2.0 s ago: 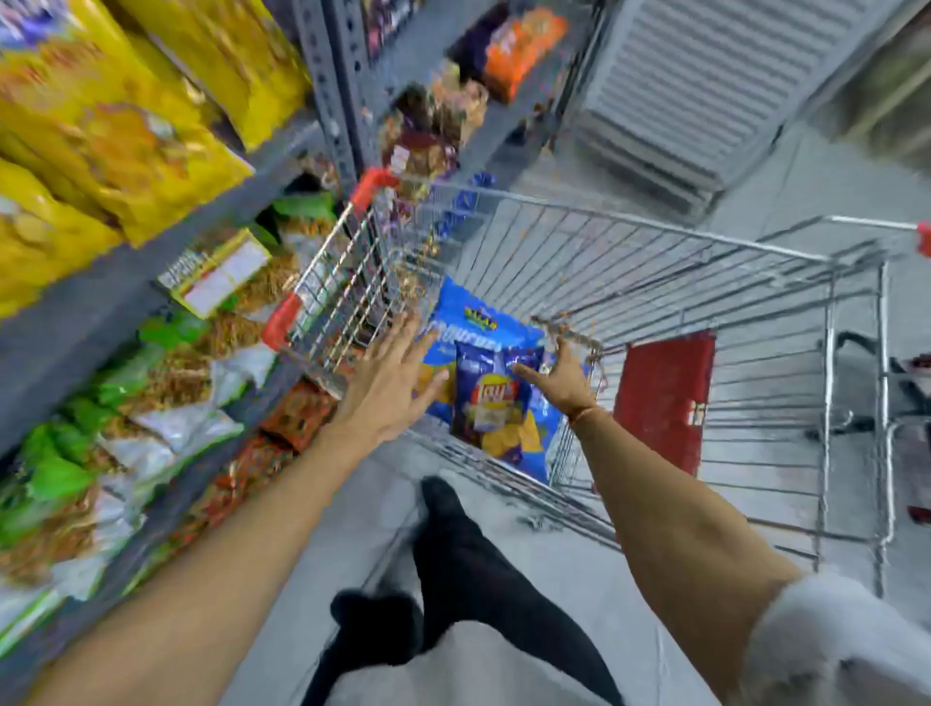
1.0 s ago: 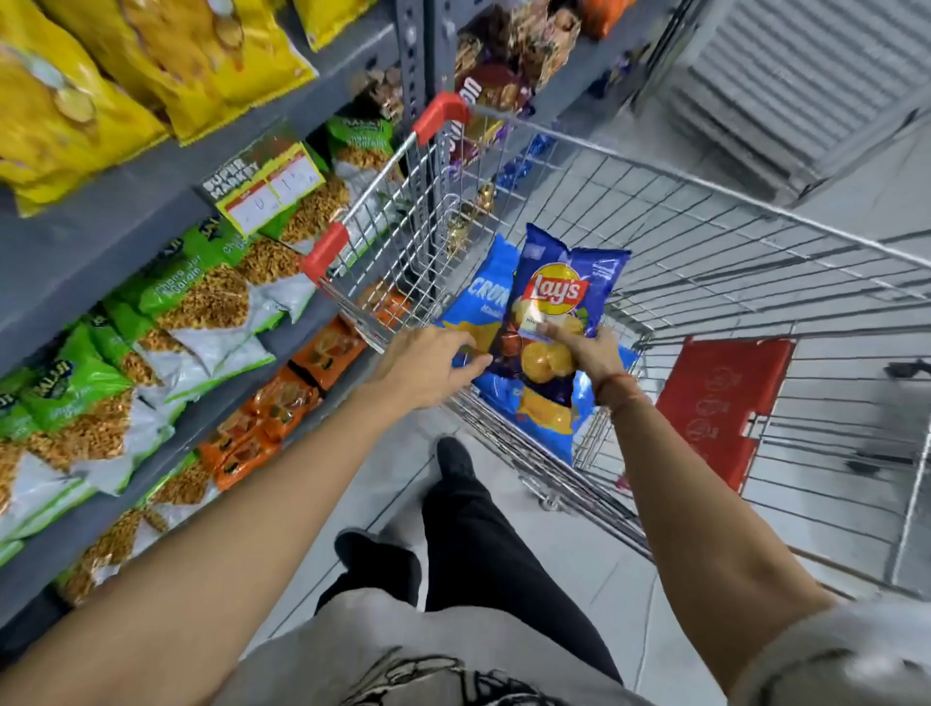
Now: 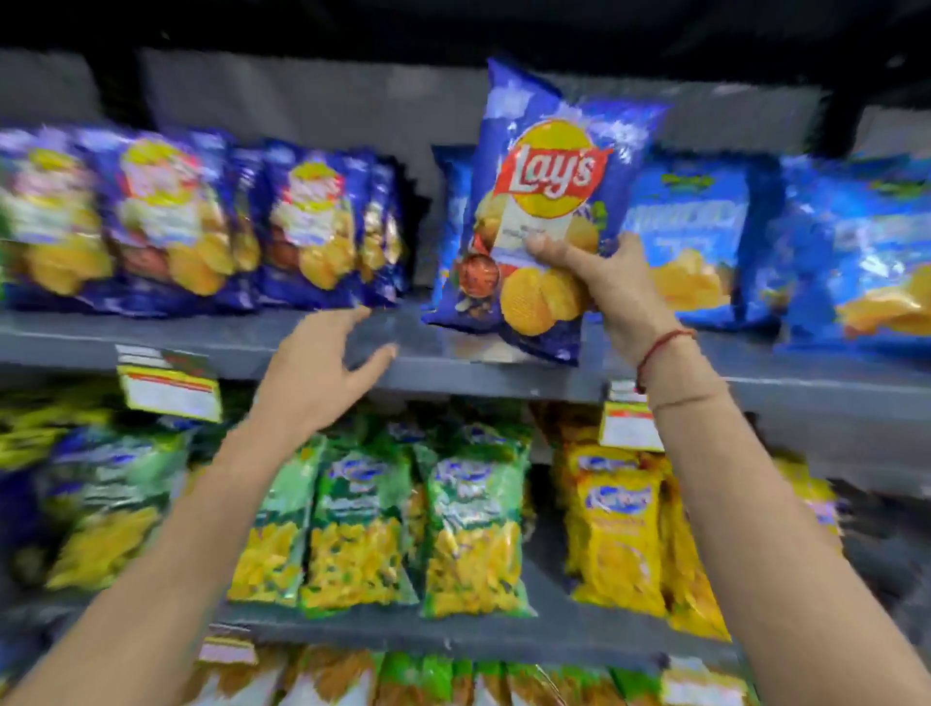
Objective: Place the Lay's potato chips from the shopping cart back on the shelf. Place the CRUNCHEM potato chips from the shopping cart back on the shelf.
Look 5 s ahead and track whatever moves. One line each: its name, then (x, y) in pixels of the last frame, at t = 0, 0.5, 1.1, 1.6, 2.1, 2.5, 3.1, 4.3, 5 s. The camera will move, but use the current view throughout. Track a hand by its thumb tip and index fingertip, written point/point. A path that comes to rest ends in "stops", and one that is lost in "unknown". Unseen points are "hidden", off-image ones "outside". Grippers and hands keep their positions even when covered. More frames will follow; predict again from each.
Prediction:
dark blue Lay's chips bag: (541, 215) (337, 240) (331, 249) stops
blue Balaji Crunchem chips bag: outside outside outside outside outside outside outside outside (720, 253)
left hand: (389, 354)/(361, 316) (329, 366)/(297, 324) (343, 370)/(320, 343) (655, 593)/(651, 584) outside outside outside (880, 289)/(828, 251) (710, 251)/(671, 245)
right hand: (525, 250)/(532, 233) (320, 252)/(348, 240) (403, 272)/(431, 265) (773, 572)/(784, 575) outside outside outside outside (750, 246)/(753, 239)

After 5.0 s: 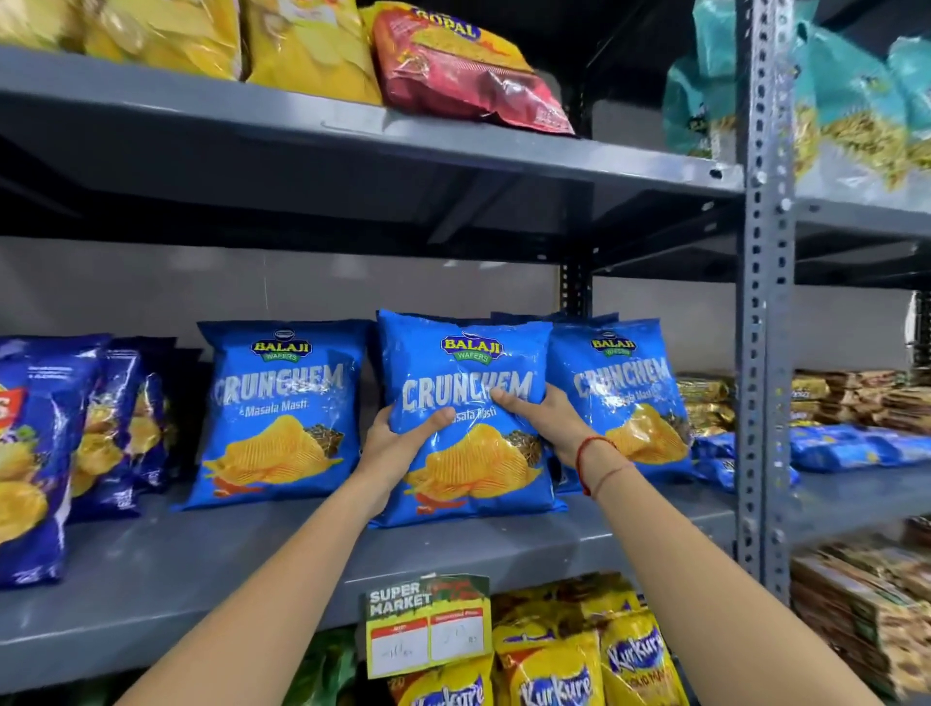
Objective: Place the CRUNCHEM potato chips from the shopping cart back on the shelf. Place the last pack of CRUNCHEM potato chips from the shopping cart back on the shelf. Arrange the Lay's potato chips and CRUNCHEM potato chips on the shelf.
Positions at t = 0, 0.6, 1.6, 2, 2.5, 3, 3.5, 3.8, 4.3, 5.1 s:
blue Balaji Crunchem chips bag: outside outside outside outside outside outside (721, 524) (502, 402) (288, 401) (275, 431)
left hand: (455, 419)/(428, 412) (536, 483)/(514, 442) outside outside outside outside (685, 563)/(652, 533) (467, 450)/(449, 431) (243, 421)/(244, 414) (192, 471)/(160, 436)
right hand: (494, 405)/(499, 398) (596, 466)/(613, 458) unknown

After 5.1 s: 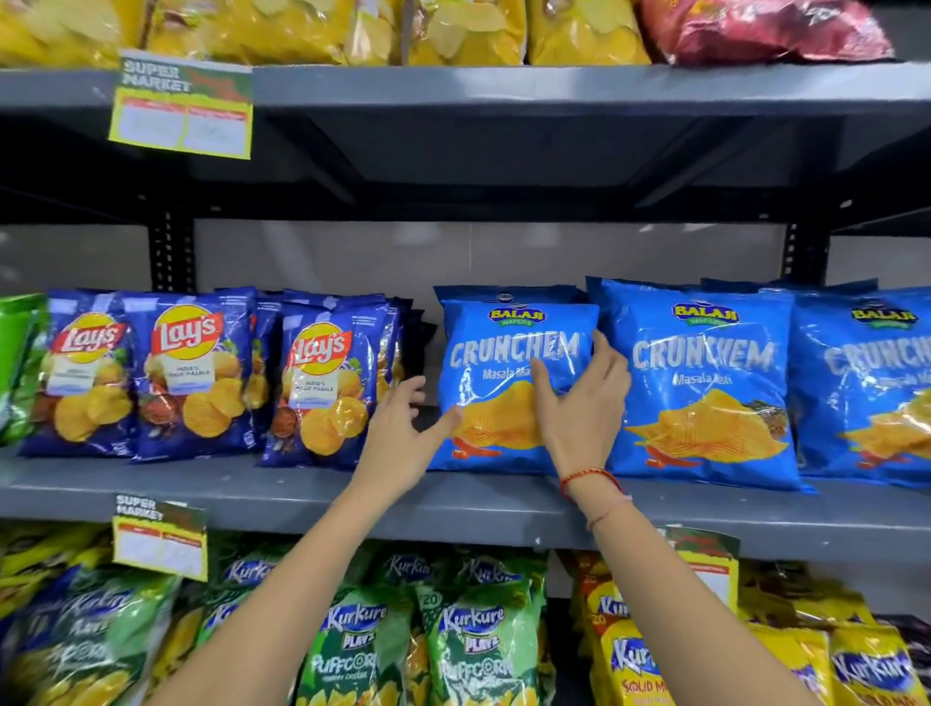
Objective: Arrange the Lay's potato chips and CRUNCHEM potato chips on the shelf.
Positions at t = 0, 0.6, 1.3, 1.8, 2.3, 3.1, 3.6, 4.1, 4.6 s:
dark blue Lay's chips bag: (323, 381) (327, 382) (308, 371) stops
left hand: (460, 408)/(428, 378) (308, 499)/(286, 477) (301, 506)/(285, 488) (312, 492)/(297, 469) (471, 364)/(434, 373) (496, 391)/(471, 358) (536, 331)/(512, 303) (683, 391)/(604, 385) (692, 422)/(647, 394)
right hand: (537, 357)/(595, 334) (319, 431)/(344, 411) (301, 429)/(346, 416) (375, 386)/(412, 370) (530, 353)/(594, 351) (527, 355)/(542, 351) (614, 318)/(668, 299) (717, 373)/(780, 365) (717, 376)/(752, 358)

